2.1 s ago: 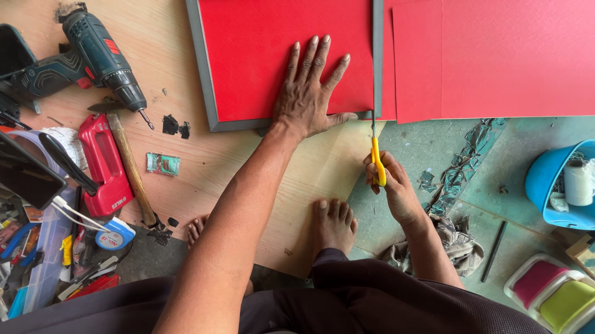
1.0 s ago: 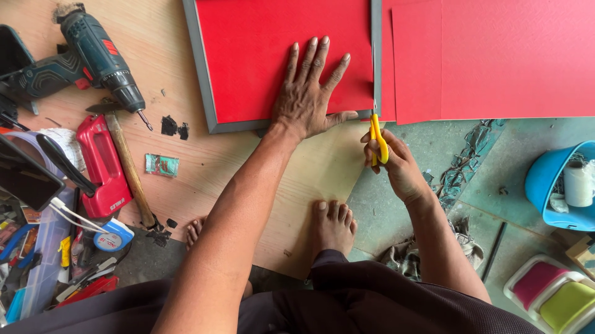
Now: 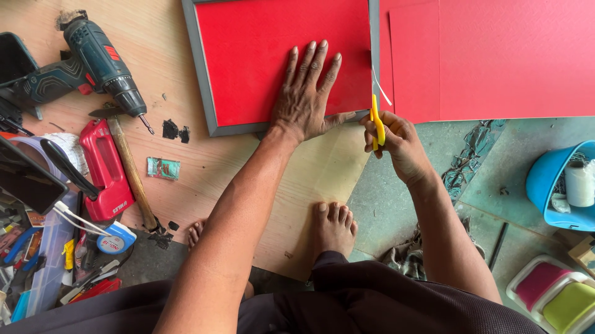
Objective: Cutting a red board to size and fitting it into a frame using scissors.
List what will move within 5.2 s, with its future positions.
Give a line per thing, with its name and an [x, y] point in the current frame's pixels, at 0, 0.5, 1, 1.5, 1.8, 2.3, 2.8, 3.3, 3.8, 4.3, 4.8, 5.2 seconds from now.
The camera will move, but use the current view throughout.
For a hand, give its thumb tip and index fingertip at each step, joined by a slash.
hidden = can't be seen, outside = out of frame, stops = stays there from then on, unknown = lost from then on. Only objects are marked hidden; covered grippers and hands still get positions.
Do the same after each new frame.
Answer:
yellow-handled scissors: [375, 102] [374, 101] [373, 87] [401, 86] [437, 107] [436, 133] [416, 136] [364, 106] [351, 104] [456, 90] [372, 18] outside
frame-sized red board: [282, 58] [281, 59] [280, 56] [281, 56] [280, 55] [299, 50] [321, 24] [305, 35] [282, 37] [286, 38] [283, 33] [283, 31]
gray picture frame: [284, 58] [284, 58] [284, 58] [284, 58] [284, 58] [298, 51] [315, 27] [295, 40] [280, 39] [286, 39] [279, 35] [279, 35]
left hand: [355, 120]/[338, 54] [354, 119]/[338, 54] [353, 118]/[338, 52] [353, 120]/[336, 55] [354, 117]/[338, 54] outside outside [235, 50]/[215, 59] [239, 60]/[207, 45] [295, 93]/[280, 60] [317, 115]/[288, 53] [318, 120]/[293, 54]
right hand: [369, 122]/[361, 124] [368, 125]/[362, 127] [369, 109]/[364, 115] [385, 111]/[377, 109] [418, 122]/[412, 125] [426, 154]/[412, 148] [402, 154]/[396, 148] [357, 142]/[366, 116] [334, 146]/[357, 114] [495, 112]/[432, 100] [356, 57]/[359, 48] [365, 21]/[355, 20]

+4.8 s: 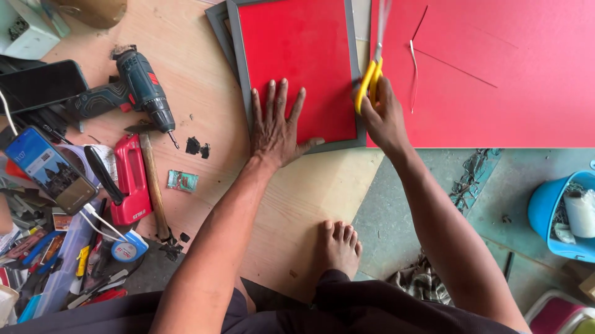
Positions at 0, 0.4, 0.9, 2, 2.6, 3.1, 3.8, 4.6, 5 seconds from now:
yellow-handled scissors: [377, 61] [384, 45] [380, 50] [364, 171] [358, 162] [360, 150] [355, 135] [354, 116] [357, 106]
left hand: [324, 142]/[300, 87] [324, 146]/[305, 87] [325, 155]/[304, 87] [322, 151]/[305, 91] [322, 150]/[303, 91] [322, 147]/[304, 93] [321, 151]/[302, 92] [309, 144]/[302, 91] [306, 141]/[303, 93]
right hand: [361, 93]/[364, 85] [370, 64]/[361, 62] [380, 62]/[360, 73] [365, 196]/[357, 194] [361, 183]/[352, 182] [361, 175]/[350, 174] [355, 157]/[347, 160] [351, 134]/[343, 137] [366, 116]/[359, 132]

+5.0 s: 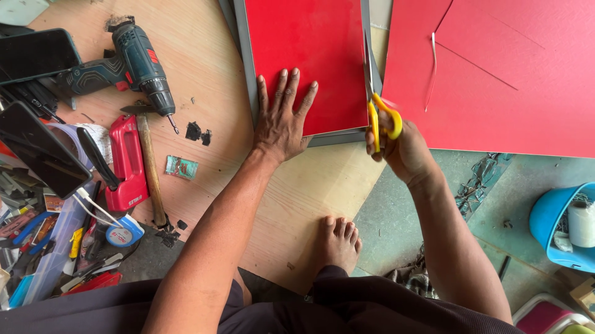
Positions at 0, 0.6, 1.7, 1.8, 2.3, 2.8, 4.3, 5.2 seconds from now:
yellow-handled scissors: [374, 100] [368, 77] [365, 43] [364, 32] [362, 27] [359, 12] [454, 193] [434, 206]
frame-sized red board: [308, 58] [305, 55] [306, 48] [305, 46] [304, 45] [302, 45] [306, 68] [381, 71]
gray picture frame: [306, 63] [306, 63] [306, 63] [306, 63] [306, 63] [306, 63] [306, 68] [378, 69]
left hand: [315, 133]/[315, 82] [320, 133]/[315, 78] [309, 130]/[312, 76] [310, 131]/[311, 76] [309, 129]/[307, 74] [307, 128]/[306, 74] [273, 122]/[245, 112] [323, 118]/[307, 121]
right hand: [382, 112]/[373, 128] [366, 91]/[365, 106] [363, 63]/[361, 73] [363, 45]/[361, 61] [358, 49]/[359, 61] [355, 30]/[357, 46] [440, 215]/[451, 218] [448, 174]/[441, 167]

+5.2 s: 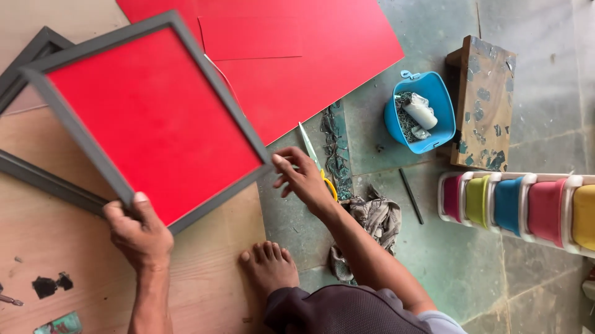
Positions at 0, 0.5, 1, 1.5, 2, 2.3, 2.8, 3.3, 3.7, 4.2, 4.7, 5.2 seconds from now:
frame-sized red board: [153, 123] [355, 99] [374, 143] [393, 187] stops
gray picture frame: [151, 123] [376, 91] [387, 121] [400, 154] stops
gray picture frame: [60, 125] [90, 155] [66, 158] [52, 149] outside outside outside outside outside outside [46, 183] [28, 187]
large red sheet: [284, 51] [284, 51] [284, 51] [284, 51] [284, 51] [284, 51] [284, 51] [284, 51] [284, 51] [276, 35] [301, 46] [266, 81]
small rectangular red offcut: [251, 38] [251, 38] [251, 38] [251, 38] [251, 38] [242, 51] [284, 77] [324, 87] [349, 157] stops
left hand: [142, 194]/[132, 205] [172, 191]/[157, 190] [106, 223]/[89, 244] [57, 216]/[36, 221] outside outside outside outside outside outside [24, 256]/[20, 252] [52, 266]/[6, 273]
right hand: [275, 160]/[274, 155] [412, 145]/[409, 146] unknown

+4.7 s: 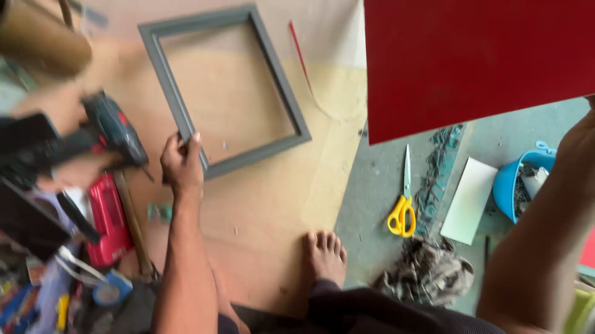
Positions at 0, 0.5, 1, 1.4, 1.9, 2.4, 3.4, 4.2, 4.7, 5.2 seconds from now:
gray picture frame: [225, 91] [213, 93] stops
large red sheet: [479, 56] [420, 78] [428, 68] [428, 68] [428, 68] [428, 68] [428, 68] [435, 72] [441, 81] [411, 70]
checked gray rag: [428, 274] [428, 274] [413, 256] [424, 208] [417, 58] [365, 38] [549, 58] [466, 304] stops
long thin red-and-white trimming: [308, 82] [308, 82] [308, 82] [308, 82] [308, 82] [308, 82] [308, 82] [308, 82] [237, 95] [464, 234]
left hand: [197, 134]/[193, 131] [202, 151]/[179, 141] [337, 164]/[326, 135] [340, 170]/[336, 142] [332, 171]/[334, 145] [332, 170]/[334, 143] [334, 175]/[337, 149] [303, 133]/[306, 110] [290, 100]/[291, 93] [426, 197]/[430, 184]
right hand: [556, 81]/[549, 81] [474, 122]/[480, 125] [416, 261]/[441, 250] [466, 221]/[468, 209] [422, 99]/[426, 71] [444, 60]/[433, 59] [562, 136]/[552, 127] [485, 139]/[477, 146] [526, 147]/[524, 149] [582, 283]/[586, 281]

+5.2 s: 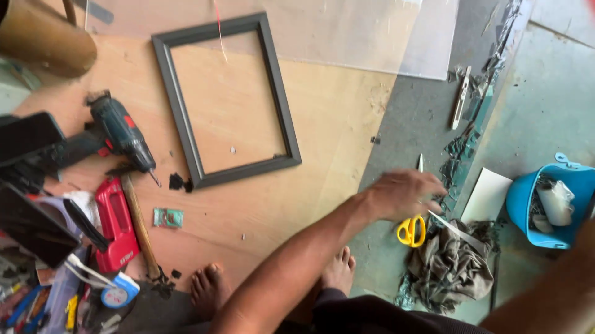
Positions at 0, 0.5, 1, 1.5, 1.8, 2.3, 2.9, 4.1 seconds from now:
gray picture frame: [227, 99] [225, 103] [205, 45] [264, 100] [262, 131] [267, 170] stops
large red sheet: [416, 80] [381, 64] [505, 57] [409, 68] [370, 77] [354, 82] [360, 81] [361, 71]
long thin red-and-white trimming: [456, 229] [405, 234] stops
left hand: [425, 204]/[430, 191] [207, 143]/[183, 137] [164, 78]/[139, 60] [228, 135]/[231, 133] [230, 135]/[223, 132] [239, 141]/[223, 125] [248, 144]/[223, 123] [249, 144]/[223, 123]
right hand: [585, 303]/[589, 301] [416, 136]/[418, 134] [572, 191]/[561, 193] [465, 143]/[465, 144] [408, 129]/[407, 119] [394, 125]/[392, 117] [390, 124]/[388, 118] [391, 123]/[387, 120]

